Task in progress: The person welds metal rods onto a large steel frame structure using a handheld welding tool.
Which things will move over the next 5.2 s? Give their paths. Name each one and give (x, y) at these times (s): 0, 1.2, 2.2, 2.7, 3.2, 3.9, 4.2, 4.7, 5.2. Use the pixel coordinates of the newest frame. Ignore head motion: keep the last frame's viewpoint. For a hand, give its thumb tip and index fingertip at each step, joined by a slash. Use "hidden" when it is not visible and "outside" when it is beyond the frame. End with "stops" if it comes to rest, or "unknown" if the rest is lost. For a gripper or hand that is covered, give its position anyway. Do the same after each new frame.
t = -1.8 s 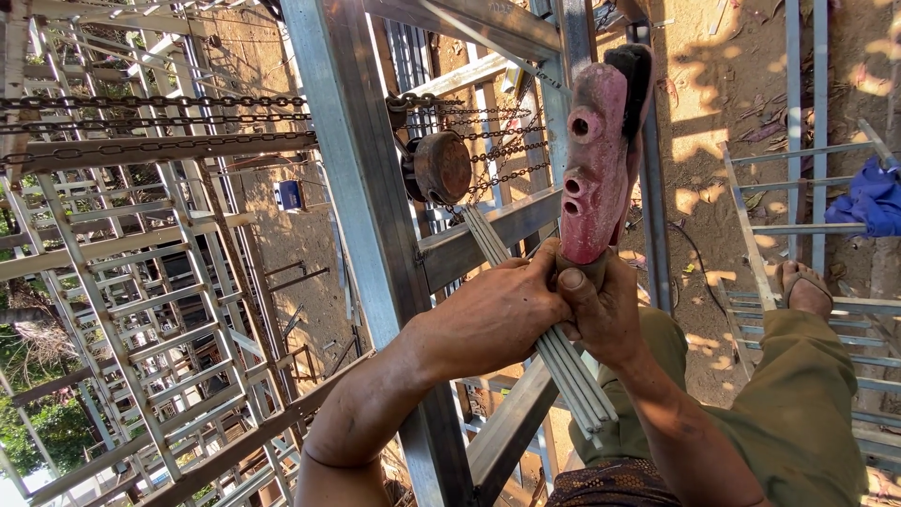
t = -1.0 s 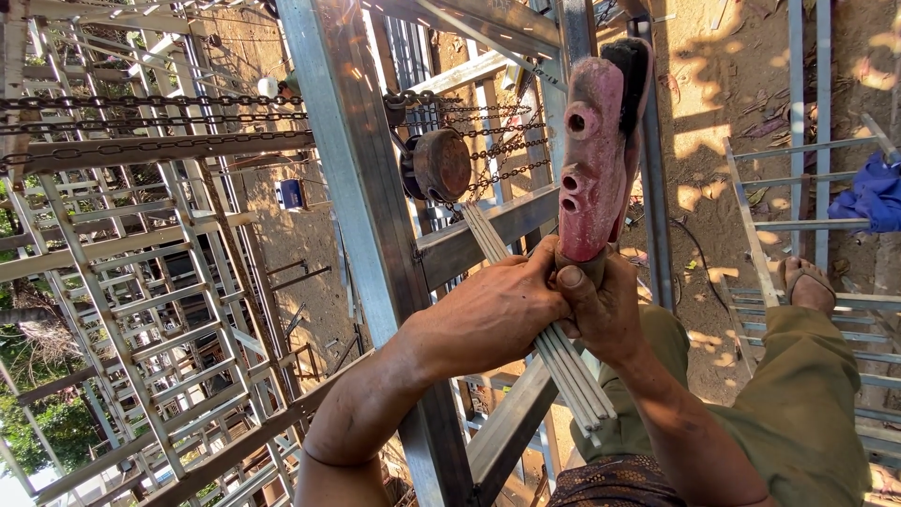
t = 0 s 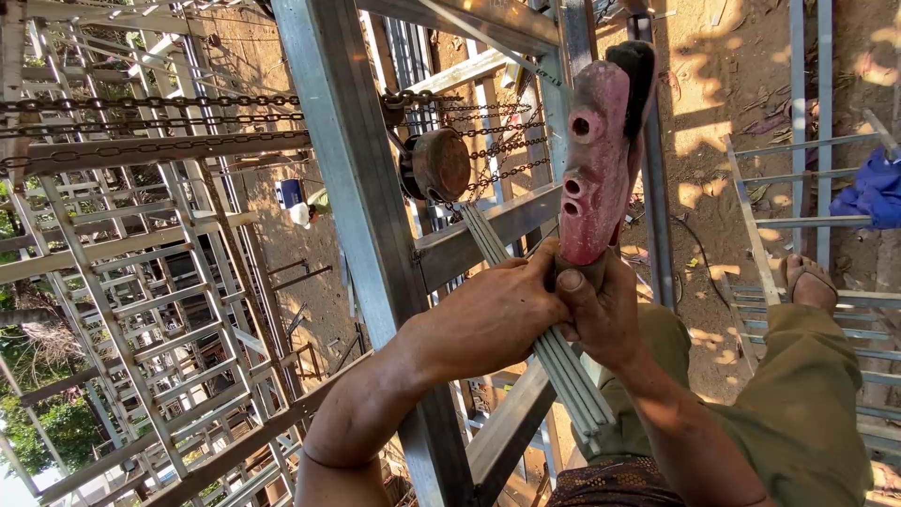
red welding electrode holder: (598, 168) (600, 170) outside outside outside outside outside outside outside
bundle of grey welding rods: (541, 324) (539, 325) (529, 279) (549, 460) outside outside outside outside outside
left hand: (539, 315)/(563, 320) (534, 313)/(557, 318) (543, 286)/(565, 287) (590, 426)/(594, 443) outside outside outside outside outside
right hand: (570, 268)/(561, 282) (571, 271)/(558, 286) outside outside outside outside outside outside outside

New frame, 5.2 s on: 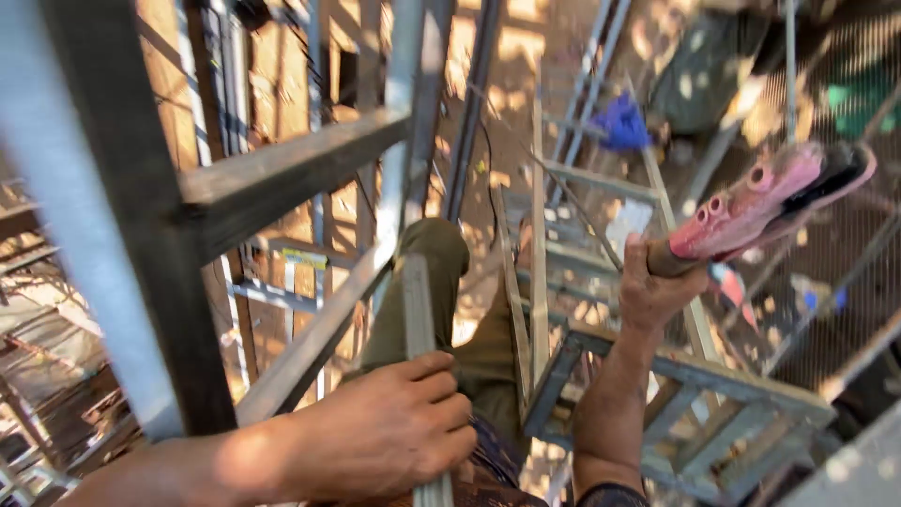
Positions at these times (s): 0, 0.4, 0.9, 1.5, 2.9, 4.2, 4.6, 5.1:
red welding electrode holder: (746, 210) (740, 228) (739, 237) (533, 212) (561, 134) (607, 163) (590, 231) (616, 226)
bundle of grey welding rods: (425, 380) (436, 379) (409, 360) (390, 333) (401, 292) (403, 314) (458, 333) (432, 308)
left hand: (464, 453)/(438, 444) (466, 401)/(450, 397) (426, 365)/(441, 363) (386, 351)/(419, 349) (389, 306)/(415, 284) (406, 321)/(429, 309) (424, 282)/(419, 295) unknown
right hand: (639, 235)/(677, 235) (649, 255)/(683, 257) (652, 262)/(665, 265) (456, 274)/(457, 245) (446, 218)/(439, 194) (474, 233)/(476, 219) (525, 249)/(540, 220) unknown

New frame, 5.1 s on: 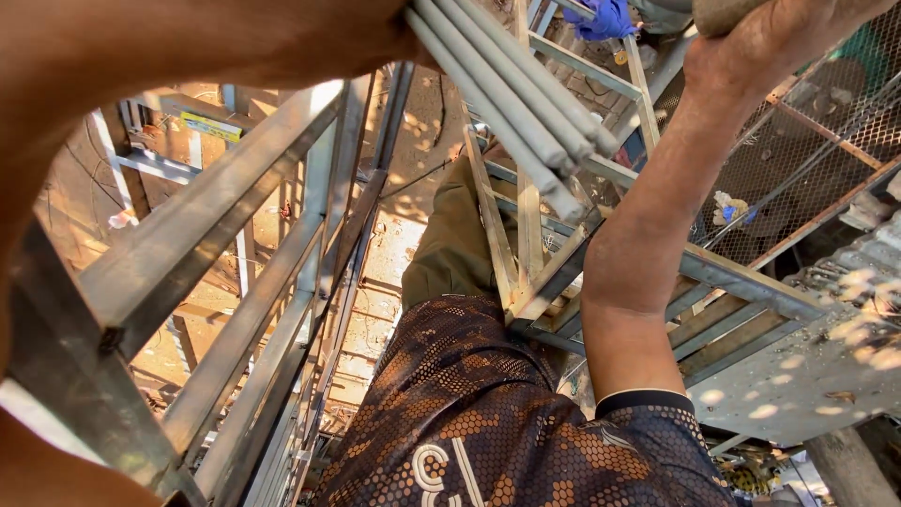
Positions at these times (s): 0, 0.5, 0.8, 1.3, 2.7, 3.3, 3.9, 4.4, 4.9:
red welding electrode holder: outside (753, 28) (825, 13) outside outside outside outside outside outside
bundle of grey welding rods: (488, 95) (438, 68) (458, 114) (446, 63) (322, 96) (299, 15) outside outside outside

